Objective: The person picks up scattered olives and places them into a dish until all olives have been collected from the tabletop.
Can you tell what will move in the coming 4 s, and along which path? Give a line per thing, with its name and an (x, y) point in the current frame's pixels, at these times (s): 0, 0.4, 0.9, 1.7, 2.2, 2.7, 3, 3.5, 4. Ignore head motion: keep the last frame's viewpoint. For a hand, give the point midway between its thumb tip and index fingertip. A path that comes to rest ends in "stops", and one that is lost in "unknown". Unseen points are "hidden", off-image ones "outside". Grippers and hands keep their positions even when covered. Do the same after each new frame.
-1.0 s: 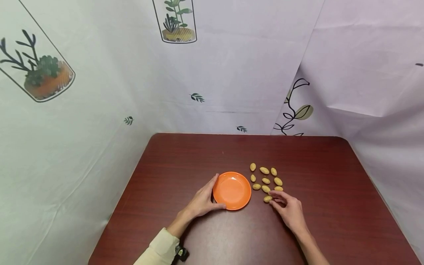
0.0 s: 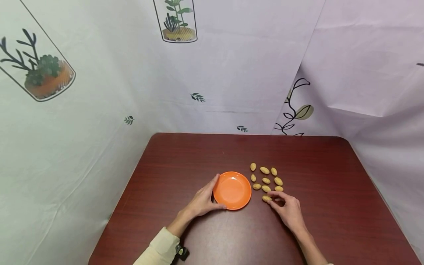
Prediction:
yellow-green olive: (266, 199) (267, 198) (263, 197) (239, 194) (227, 194) (224, 197) stops
right hand: (267, 200) (268, 200) (263, 199) (236, 196) (224, 196) (220, 199) stops

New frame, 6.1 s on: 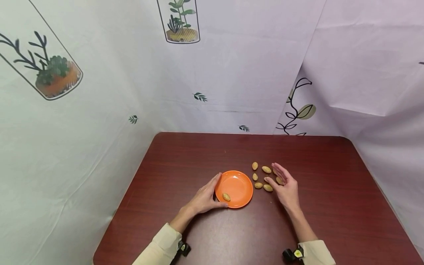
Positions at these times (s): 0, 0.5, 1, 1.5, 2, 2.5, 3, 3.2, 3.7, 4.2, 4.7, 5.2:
yellow-green olive: (280, 180) (280, 180) (280, 180) (279, 180) (280, 179) (281, 178) (281, 177) (282, 177) (271, 173) (251, 176) (236, 183) (226, 187)
right hand: (269, 172) (277, 176) (279, 179) (279, 178) (278, 178) (281, 178) (282, 177) (281, 175) (270, 172) (250, 176) (232, 183) (222, 188)

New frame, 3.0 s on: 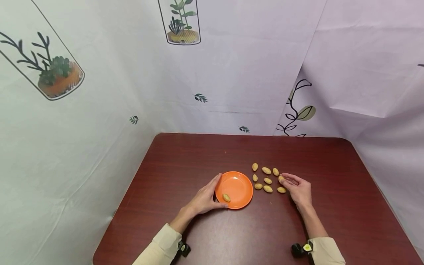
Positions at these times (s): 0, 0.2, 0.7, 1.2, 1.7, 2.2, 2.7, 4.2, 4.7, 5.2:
yellow-green olive: (281, 178) (282, 177) (271, 174) (251, 176) (236, 183) (226, 188) (223, 190) stops
right hand: (281, 178) (281, 176) (270, 173) (250, 177) (232, 184) (222, 189) (219, 190) (223, 185) (234, 176) (256, 166)

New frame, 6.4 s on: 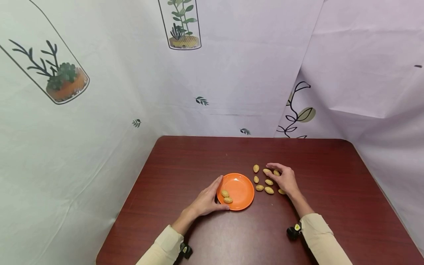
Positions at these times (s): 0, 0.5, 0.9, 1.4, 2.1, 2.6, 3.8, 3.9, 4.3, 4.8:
yellow-green olive: (268, 172) (267, 172) (268, 171) (268, 171) (252, 172) (236, 180) (226, 187) stops
right hand: (265, 170) (265, 172) (266, 172) (266, 170) (249, 172) (233, 181) (222, 188) stops

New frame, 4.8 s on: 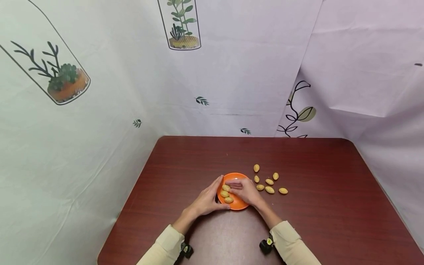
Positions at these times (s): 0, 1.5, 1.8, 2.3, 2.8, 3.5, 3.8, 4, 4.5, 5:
yellow-green olive: (256, 168) (256, 168) (256, 168) (256, 168) (257, 167) (255, 166) (254, 166) (251, 166) (245, 170) (238, 176)
right hand: (224, 189) (247, 163) (252, 162) (253, 166) (253, 166) (252, 165) (250, 165) (248, 167) (241, 171) (234, 177)

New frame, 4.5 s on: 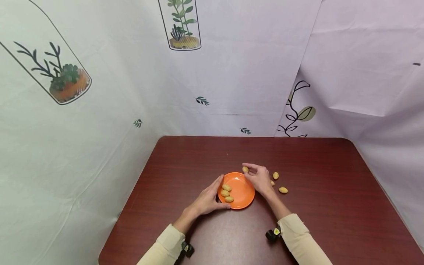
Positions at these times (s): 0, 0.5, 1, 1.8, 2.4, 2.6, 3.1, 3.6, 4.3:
yellow-green olive: (245, 169) (238, 176) (232, 180) (229, 183) stops
right hand: (242, 170) (234, 176) (228, 182) (226, 184) (226, 184) (226, 183) (234, 174) (247, 168) (271, 173)

